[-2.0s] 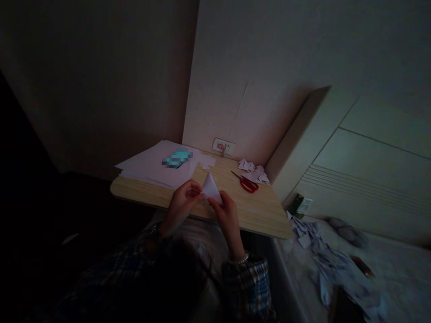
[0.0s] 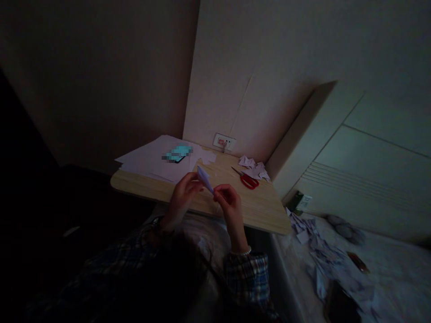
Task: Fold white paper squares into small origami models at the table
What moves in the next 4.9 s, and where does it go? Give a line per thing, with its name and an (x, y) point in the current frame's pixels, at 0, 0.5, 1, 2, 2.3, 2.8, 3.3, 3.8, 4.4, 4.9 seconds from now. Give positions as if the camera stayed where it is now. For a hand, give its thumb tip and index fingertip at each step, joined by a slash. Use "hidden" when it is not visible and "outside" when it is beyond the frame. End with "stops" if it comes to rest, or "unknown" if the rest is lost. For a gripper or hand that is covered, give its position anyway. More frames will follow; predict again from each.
white folded origami paper: (205, 180) (211, 184) (214, 186) (217, 192) (218, 193) (214, 192) (217, 190) (219, 191) (218, 188) (220, 191)
left hand: (205, 183)/(203, 178) (212, 188)/(211, 178) (214, 195)/(214, 177) (215, 198)/(217, 179) (214, 195)/(216, 178) (207, 183)/(206, 184) (204, 182)/(207, 180) (205, 185)/(208, 179) (204, 187)/(211, 179) (209, 196)/(214, 182)
right hand: (215, 192)/(216, 191) (212, 193)/(214, 190) (217, 193)/(216, 190) (227, 193)/(223, 185) (231, 189)/(227, 192) (229, 189)/(225, 192) (233, 188)/(229, 191) (237, 188)/(233, 191) stops

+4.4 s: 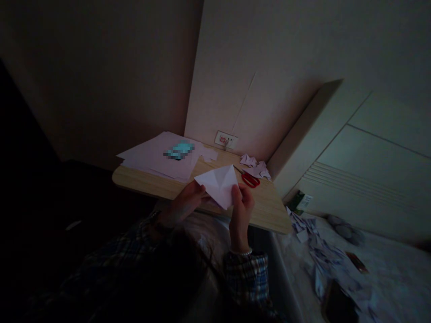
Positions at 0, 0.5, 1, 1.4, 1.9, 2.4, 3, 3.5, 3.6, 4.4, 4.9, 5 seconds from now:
white folded origami paper: (219, 186) (221, 189) (222, 189) (213, 194) (207, 191) (207, 191) (211, 192) (216, 195) (214, 191) (211, 190) stops
left hand: (205, 185)/(212, 177) (210, 194)/(215, 180) (202, 189)/(204, 182) (206, 189)/(207, 178) (207, 184)/(206, 179) (206, 183)/(202, 179) (206, 188)/(215, 179) (205, 186)/(206, 185) (206, 186)/(205, 184) (211, 186)/(209, 188) (205, 178)/(206, 182) (204, 178)/(205, 182)
right hand: (236, 187)/(232, 189) (239, 186)/(235, 188) (248, 188)/(244, 189) (234, 189)/(239, 185) (220, 189)/(224, 188) (220, 188)/(217, 193) (221, 194)/(214, 191) (224, 189)/(236, 175) (221, 190)/(228, 179) (219, 189)/(225, 182) (224, 188)/(234, 178) (226, 189)/(236, 177)

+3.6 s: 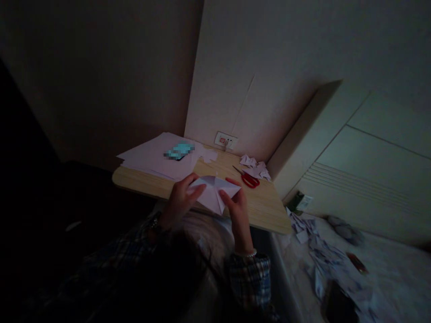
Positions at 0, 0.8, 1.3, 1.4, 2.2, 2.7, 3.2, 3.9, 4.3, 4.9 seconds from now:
left hand: (206, 187)/(206, 185) (211, 187)/(209, 188) (206, 179)/(206, 182) (205, 179)/(205, 183) (199, 174)/(208, 177) (210, 183)/(211, 184) (202, 180)/(203, 171) (202, 187)/(208, 177) (205, 187)/(206, 184) (197, 180)/(207, 178)
right hand: (222, 190)/(229, 180) (219, 190)/(226, 183) (224, 189)/(234, 178) (226, 190)/(236, 178) (221, 192)/(218, 193) (225, 189)/(233, 184) (224, 189)/(229, 191) (229, 193)/(224, 186) (227, 190)/(222, 195) (226, 196)/(219, 193)

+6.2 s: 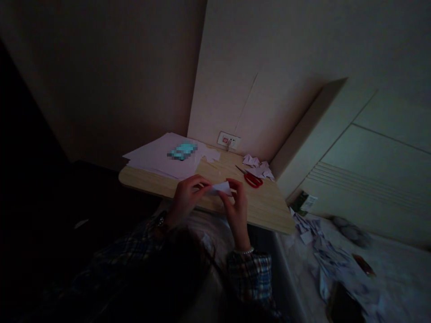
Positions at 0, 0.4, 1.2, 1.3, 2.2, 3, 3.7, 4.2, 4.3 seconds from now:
left hand: (212, 187)/(211, 189) (213, 186)/(207, 184) (214, 189)/(215, 183) (218, 193)/(218, 182) (208, 187)/(209, 176) (219, 201)/(219, 185) (211, 187)/(211, 177) (213, 188)/(212, 181) (213, 187)/(212, 182)
right hand: (221, 191)/(226, 183) (226, 188)/(226, 190) (220, 189)/(219, 193) (221, 189)/(219, 192) (230, 189)/(229, 189) (227, 190)/(235, 180) (224, 190)/(231, 183) (222, 191)/(227, 184) (221, 192)/(222, 189)

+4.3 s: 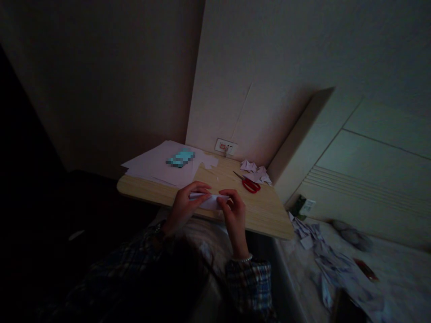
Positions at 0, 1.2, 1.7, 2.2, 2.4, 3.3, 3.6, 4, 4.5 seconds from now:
white folded origami paper: (211, 200) (211, 196) (216, 196) (216, 195) (214, 196) (218, 204) (222, 199) (224, 194) (227, 198)
left hand: (211, 194)/(210, 188) (208, 194)/(207, 181) (216, 207)/(215, 187) (216, 207)/(216, 188) (215, 206)/(215, 188) (216, 209)/(218, 195) (215, 203)/(212, 200) (208, 192)/(207, 197) (221, 229)/(218, 194)
right hand: (219, 198)/(220, 195) (219, 198)/(226, 194) (223, 198)/(226, 189) (223, 199)/(227, 191) (223, 198)/(226, 195) (232, 199)/(236, 200) (241, 197)/(245, 198) (238, 194)/(240, 194) (242, 195)/(242, 195)

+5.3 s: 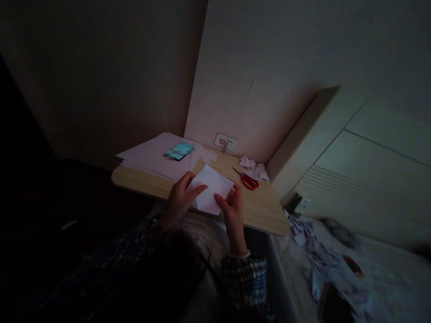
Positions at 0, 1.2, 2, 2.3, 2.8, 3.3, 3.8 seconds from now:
left hand: (207, 185)/(198, 185) (205, 187)/(207, 182) (213, 191)/(205, 181) (208, 185)/(202, 182) (205, 182)/(203, 182) (211, 192)/(206, 174) (206, 184)/(204, 182)
right hand: (216, 194)/(227, 182) (225, 193)/(227, 185) (231, 191)/(229, 191) (233, 190)/(233, 186) (228, 191)/(225, 190) (225, 191)/(227, 191) (223, 193)/(219, 192)

